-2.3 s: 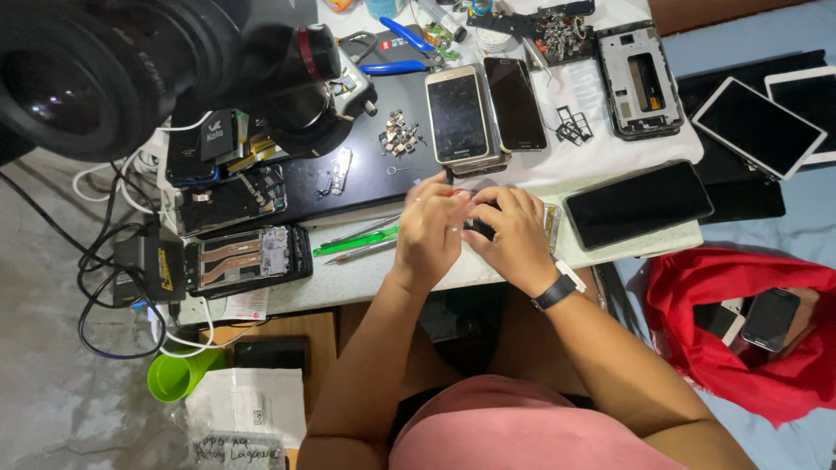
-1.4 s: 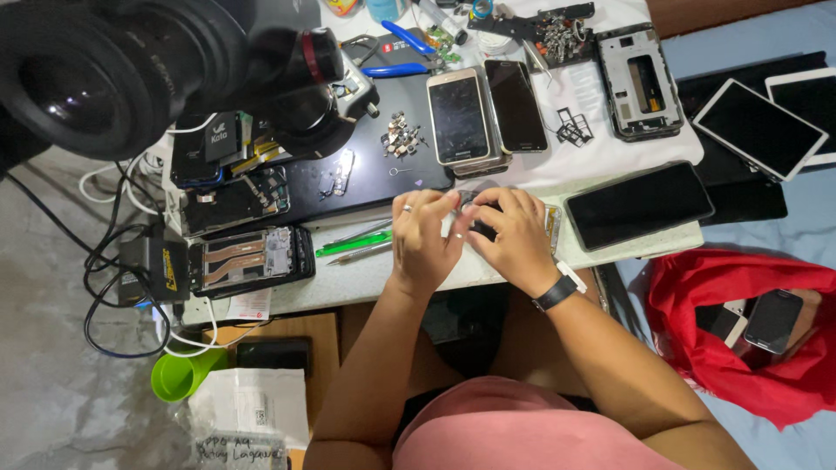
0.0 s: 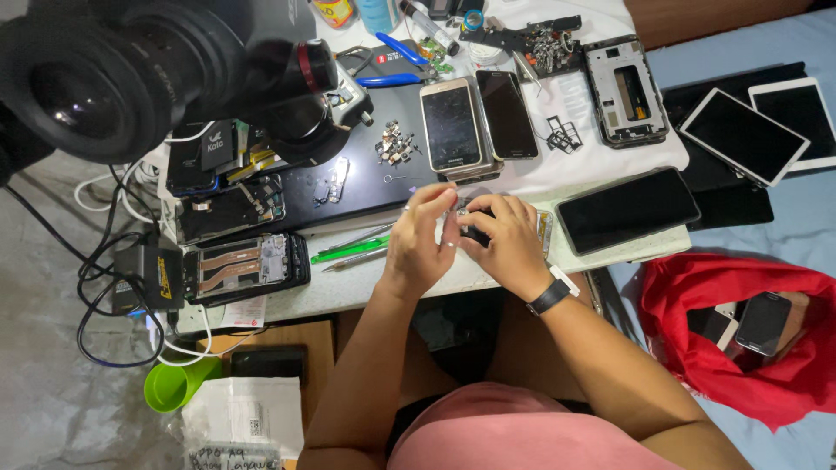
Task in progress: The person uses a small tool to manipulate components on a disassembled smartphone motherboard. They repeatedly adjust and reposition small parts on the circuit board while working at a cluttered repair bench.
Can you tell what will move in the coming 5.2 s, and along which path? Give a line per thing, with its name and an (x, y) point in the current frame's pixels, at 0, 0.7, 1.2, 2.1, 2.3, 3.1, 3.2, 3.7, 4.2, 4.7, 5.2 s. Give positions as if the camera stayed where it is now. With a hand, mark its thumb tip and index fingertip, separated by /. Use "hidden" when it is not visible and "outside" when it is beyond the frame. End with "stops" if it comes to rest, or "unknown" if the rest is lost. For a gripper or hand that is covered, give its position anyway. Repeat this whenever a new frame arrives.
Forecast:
red-capped precision screwdriver: (453, 197) (442, 204) (430, 204) (417, 222) (417, 222) (422, 219) (422, 219) (415, 212) (410, 207) (427, 223) (436, 225)
left hand: (456, 212)/(450, 192) (448, 219)/(435, 195) (442, 207)/(417, 192) (422, 220)/(392, 204) (422, 223)/(394, 207) (428, 222)/(399, 205) (428, 220)/(401, 204) (424, 214)/(391, 198) (424, 211)/(388, 195) (435, 226)/(414, 209) (439, 231)/(428, 216)
right hand: (460, 240)/(462, 222) (460, 236)/(459, 221) (457, 237)/(458, 222) (456, 224)/(457, 225) (455, 218)/(457, 218) (458, 229)/(461, 222) (456, 227)/(460, 220) (452, 220)/(459, 218) (461, 214)/(463, 217) (484, 310)/(490, 308) (472, 247)/(476, 234)

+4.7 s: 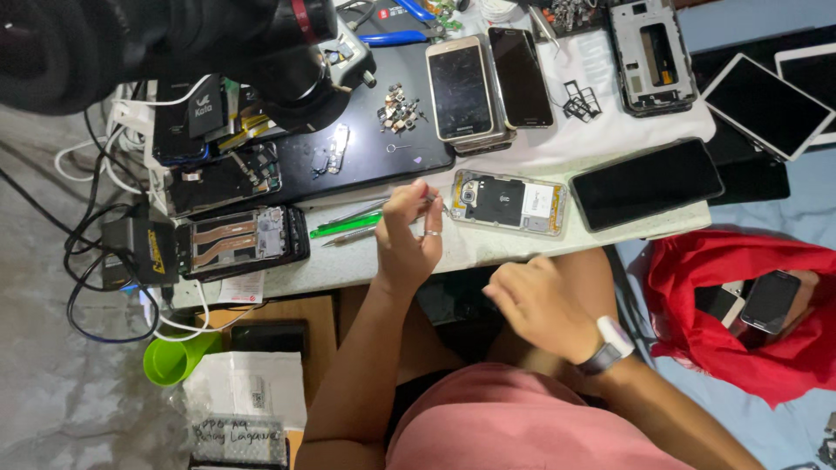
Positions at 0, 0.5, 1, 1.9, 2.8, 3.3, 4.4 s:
red-capped precision screwdriver: (432, 198) (442, 201) (450, 197) (440, 199) (454, 186) (456, 194) (447, 192)
left hand: (440, 201)/(419, 183) (445, 207)/(434, 191) (452, 203)/(442, 186) (453, 198)/(433, 181) (457, 198)/(448, 176) (459, 202)/(450, 184) (448, 201)/(441, 180)
right hand: (490, 291)/(496, 289) (479, 225)/(484, 211) (465, 223)/(460, 214) stops

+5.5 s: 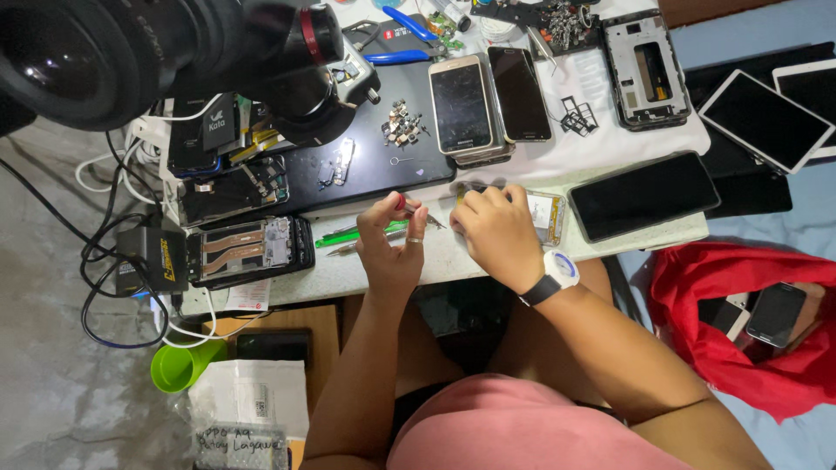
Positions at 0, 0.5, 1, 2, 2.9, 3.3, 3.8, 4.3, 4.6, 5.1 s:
red-capped precision screwdriver: (414, 211) (413, 214) (409, 215) (418, 208) (459, 209) (468, 205) (474, 202) (460, 203) (466, 201) (457, 203)
left hand: (424, 211)/(394, 196) (422, 212)/(393, 199) (419, 217)/(391, 202) (428, 211)/(396, 194) (460, 215)/(449, 201) (456, 220)/(463, 204) (468, 219)/(470, 204) (472, 211)/(457, 195) (471, 221)/(466, 199) (469, 207)/(454, 194)
right hand: (460, 224)/(460, 227) (467, 230)/(465, 224) (463, 227)/(468, 220) (488, 228)/(491, 212) (480, 233)/(474, 222) (479, 233)/(474, 222) (480, 232)/(480, 218) (481, 234)/(478, 222) (480, 234)/(478, 223) (482, 235)/(473, 214)

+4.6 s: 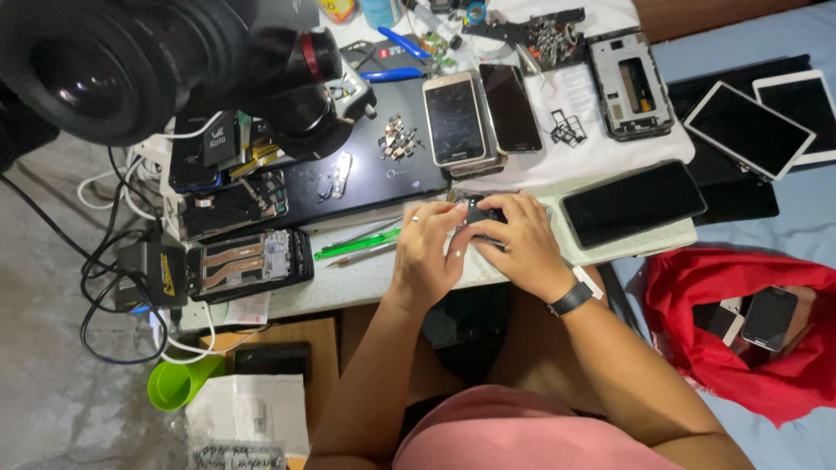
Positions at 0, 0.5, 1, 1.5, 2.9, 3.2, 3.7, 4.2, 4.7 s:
red-capped precision screwdriver: (461, 211) (452, 213) (462, 209) (454, 207) (448, 207) (427, 210) (423, 213) (443, 215) (467, 218)
left hand: (467, 230)/(461, 210) (464, 217)/(449, 204) (469, 220)/(460, 204) (458, 218)/(450, 201) (464, 217)/(445, 201) (446, 211)/(414, 198) (442, 215)/(409, 201) (455, 220)/(430, 206) (476, 228)/(461, 212)
right hand: (475, 244)/(473, 233) (477, 244)/(468, 224) (476, 243)/(469, 222) (475, 240)/(474, 225) (475, 239)/(475, 223) (472, 241)/(474, 225) (478, 229)/(483, 225) (498, 237)/(496, 221) (493, 244)/(493, 231)

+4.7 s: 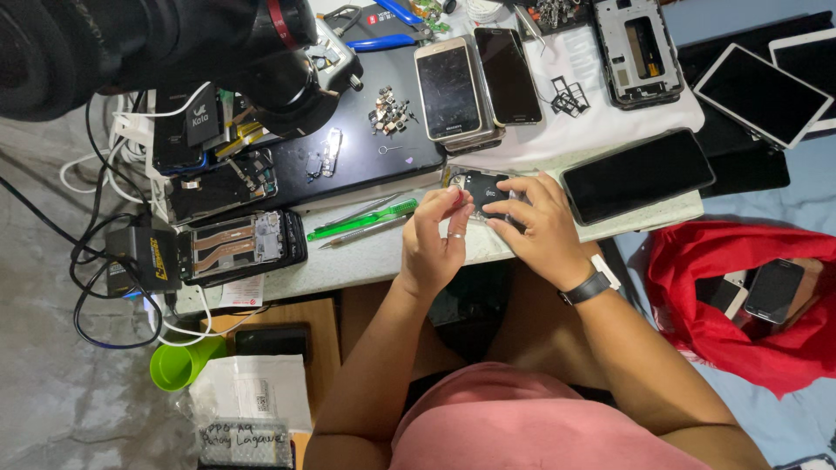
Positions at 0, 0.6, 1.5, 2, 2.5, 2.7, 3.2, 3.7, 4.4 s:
red-capped precision screwdriver: (461, 197) (479, 202) (492, 191) (480, 194) (479, 195) (487, 196) (482, 195) (480, 190) (474, 195)
left hand: (472, 207)/(454, 191) (480, 212)/(471, 196) (488, 209)/(489, 190) (487, 207)/(476, 190) (497, 202)/(480, 191) (496, 202)/(485, 191) (490, 204)/(482, 192) (480, 202)/(474, 188) (483, 201)/(470, 188)

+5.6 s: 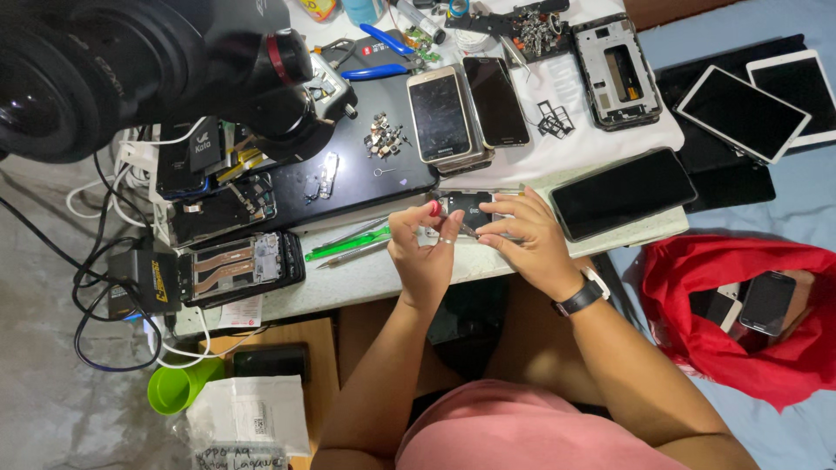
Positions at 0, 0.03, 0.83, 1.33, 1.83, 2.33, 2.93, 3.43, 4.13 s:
red-capped precision screwdriver: (438, 211) (437, 212) (474, 219) (482, 220) (487, 222) (504, 226) (500, 214) (501, 210) (507, 218)
left hand: (461, 215)/(429, 208) (460, 215)/(429, 208) (482, 226)/(465, 215) (488, 230)/(478, 219) (489, 231)/(488, 218) (498, 235)/(504, 221) (502, 223)/(502, 213) (503, 224)/(498, 211) (504, 223)/(508, 204)
right hand: (484, 241)/(482, 233) (484, 242)/(481, 233) (503, 239)/(496, 219) (500, 240)/(495, 230) stops

